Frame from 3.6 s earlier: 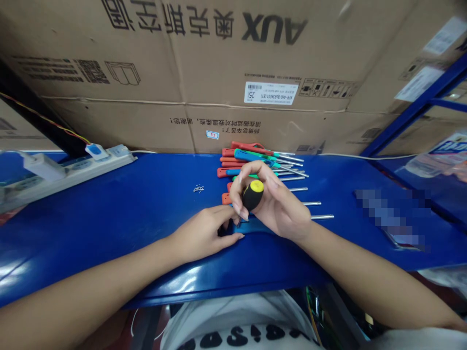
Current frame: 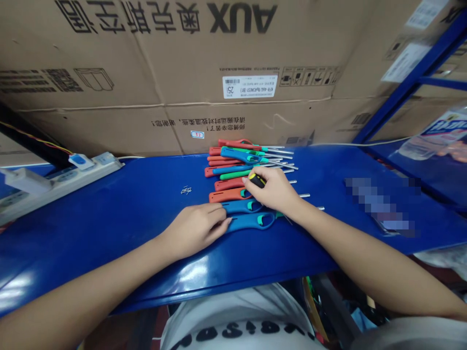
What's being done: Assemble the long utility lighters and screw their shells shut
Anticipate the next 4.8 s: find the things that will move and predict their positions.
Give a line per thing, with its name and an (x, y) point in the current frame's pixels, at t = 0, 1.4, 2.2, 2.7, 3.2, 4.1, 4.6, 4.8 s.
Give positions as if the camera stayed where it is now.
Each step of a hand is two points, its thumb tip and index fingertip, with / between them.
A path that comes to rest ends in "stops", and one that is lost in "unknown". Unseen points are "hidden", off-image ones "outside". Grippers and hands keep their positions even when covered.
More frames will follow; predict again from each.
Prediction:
black and yellow screwdriver: (258, 182) (265, 174) (343, 127) (340, 135) (335, 145) (324, 169) stops
blue utility lighter: (255, 222) (256, 222) (256, 222) (256, 222) (256, 222) (253, 225) (243, 250) (237, 246)
left hand: (231, 221)/(218, 228) (228, 215)/(215, 224) (182, 172)/(179, 179) (181, 167)/(188, 173) (194, 176)/(201, 181) (248, 239)/(248, 227) (242, 265)/(232, 257) (229, 261)/(221, 254)
right hand: (245, 180)/(254, 188) (249, 172)/(259, 180) (329, 126)/(335, 121) (328, 136)/(335, 133) unknown

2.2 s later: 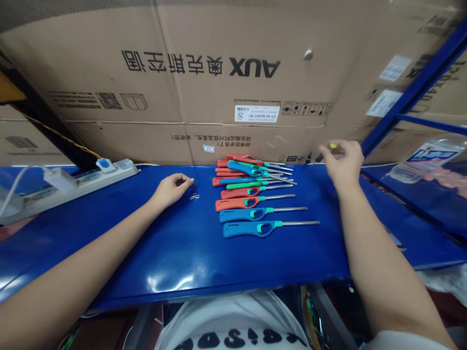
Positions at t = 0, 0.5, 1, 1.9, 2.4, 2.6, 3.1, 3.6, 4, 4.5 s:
black and yellow screwdriver: (332, 150) (331, 156) (327, 164) (317, 182) stops
blue utility lighter: (258, 228) (258, 228) (258, 228) (255, 229) (246, 249) (241, 245) (239, 232) (231, 233) stops
blue utility lighter: (251, 214) (251, 214) (251, 214) (251, 214) (251, 214) (251, 214) (251, 214) (251, 211) (249, 225) (230, 214)
left hand: (194, 180)/(189, 185) (195, 175)/(198, 181) (206, 183)/(210, 188) (250, 241)/(251, 231) (245, 264)/(236, 257) (233, 259)/(225, 254) (243, 237)/(231, 236) (249, 220)/(246, 213) (241, 230)/(227, 234) (229, 221)/(215, 226)

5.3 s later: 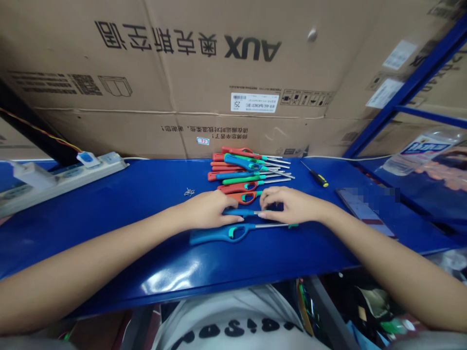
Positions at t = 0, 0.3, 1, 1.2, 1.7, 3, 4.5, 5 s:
orange utility lighter: (243, 198) (244, 199) (236, 205) (235, 210) (231, 203) stops
red utility lighter: (244, 187) (244, 187) (244, 187) (244, 187) (243, 188) (246, 229) (240, 279) (236, 276)
left hand: (242, 220)/(232, 218) (242, 207)/(237, 202) (230, 220)/(226, 214) (229, 219)/(223, 212) (242, 196)/(241, 188) (233, 237)/(235, 232) (235, 288)/(230, 298) (231, 285)/(224, 292)
right hand: (259, 212)/(262, 213) (255, 195)/(257, 195) (267, 207)/(262, 204) (267, 208)/(262, 207) (261, 185)/(260, 183) (251, 232)/(246, 233) (245, 294)/(260, 281) (244, 285)/(258, 278)

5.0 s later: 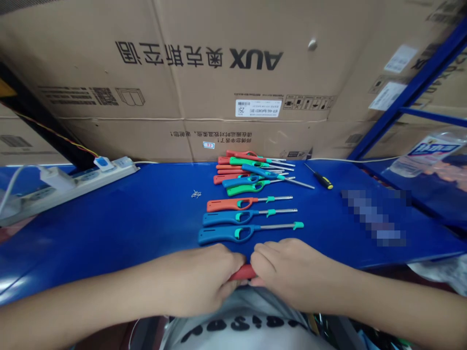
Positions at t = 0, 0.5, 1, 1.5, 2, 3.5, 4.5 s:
red utility lighter: (244, 272) (243, 295) (227, 223) (238, 196) (235, 194) stops
blue utility lighter: (260, 172) (260, 172) (260, 172) (262, 172) (259, 174) (255, 170) (247, 232)
left hand: (238, 280)/(232, 288) (217, 301)/(216, 305) (225, 237)/(224, 230) (237, 191)/(237, 194) (235, 189)/(240, 172) (244, 191)/(244, 171) (255, 250)/(241, 250)
right hand: (252, 281)/(264, 276) (272, 292)/(277, 288) (273, 220)/(281, 230) (278, 181)/(280, 179) (276, 184)/(275, 179) (265, 175)/(262, 170) (257, 239)/(260, 235)

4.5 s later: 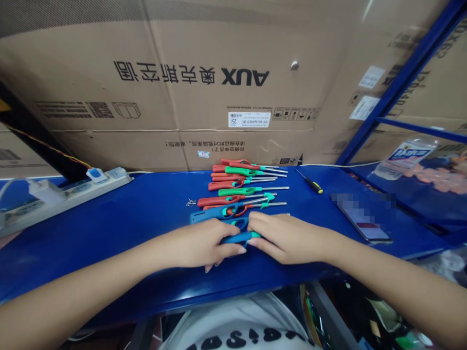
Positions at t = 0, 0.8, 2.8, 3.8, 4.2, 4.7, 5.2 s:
blue utility lighter: (239, 238) (217, 249) (233, 209) (236, 213) stops
green utility lighter: (242, 192) (242, 192) (269, 173) (241, 232) (214, 239) (222, 221) (236, 201)
left hand: (249, 256)/(236, 257) (216, 266)/(205, 266) (230, 227)/(235, 190) (235, 243)/(229, 246) (213, 248)/(203, 252) (224, 231)/(225, 230) (238, 206)/(230, 205)
right hand: (251, 245)/(254, 241) (272, 242)/(284, 248) (288, 183)/(288, 187) (259, 233)/(259, 229) (273, 224)/(268, 222) (267, 225)/(261, 224) (252, 186)/(251, 186)

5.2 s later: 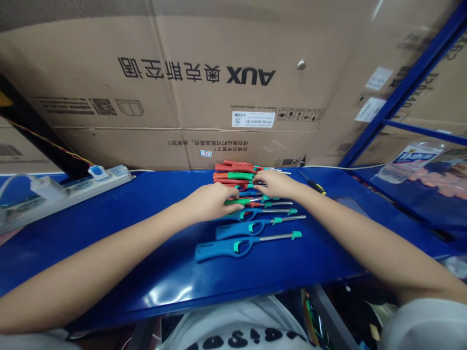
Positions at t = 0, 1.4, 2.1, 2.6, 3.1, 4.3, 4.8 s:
red utility lighter: (238, 183) (223, 225) (237, 200) (233, 201) (229, 202) stops
red utility lighter: (230, 181) (230, 181) (240, 183) (245, 199) (247, 248) (230, 237) (239, 189)
green utility lighter: (244, 176) (244, 176) (244, 176) (244, 176) (244, 176) (244, 176) (254, 180)
left hand: (241, 207)/(233, 205) (227, 234)/(213, 237) (245, 194)/(240, 185) (249, 207)/(244, 206) (244, 260)/(233, 262) (232, 250)/(221, 245) (245, 194)/(234, 192)
right hand: (255, 187)/(254, 187) (272, 214)/(272, 221) (255, 180)/(257, 179) (253, 202)/(255, 198) (263, 251)/(263, 246) (270, 212)/(263, 225) (264, 183)/(265, 180)

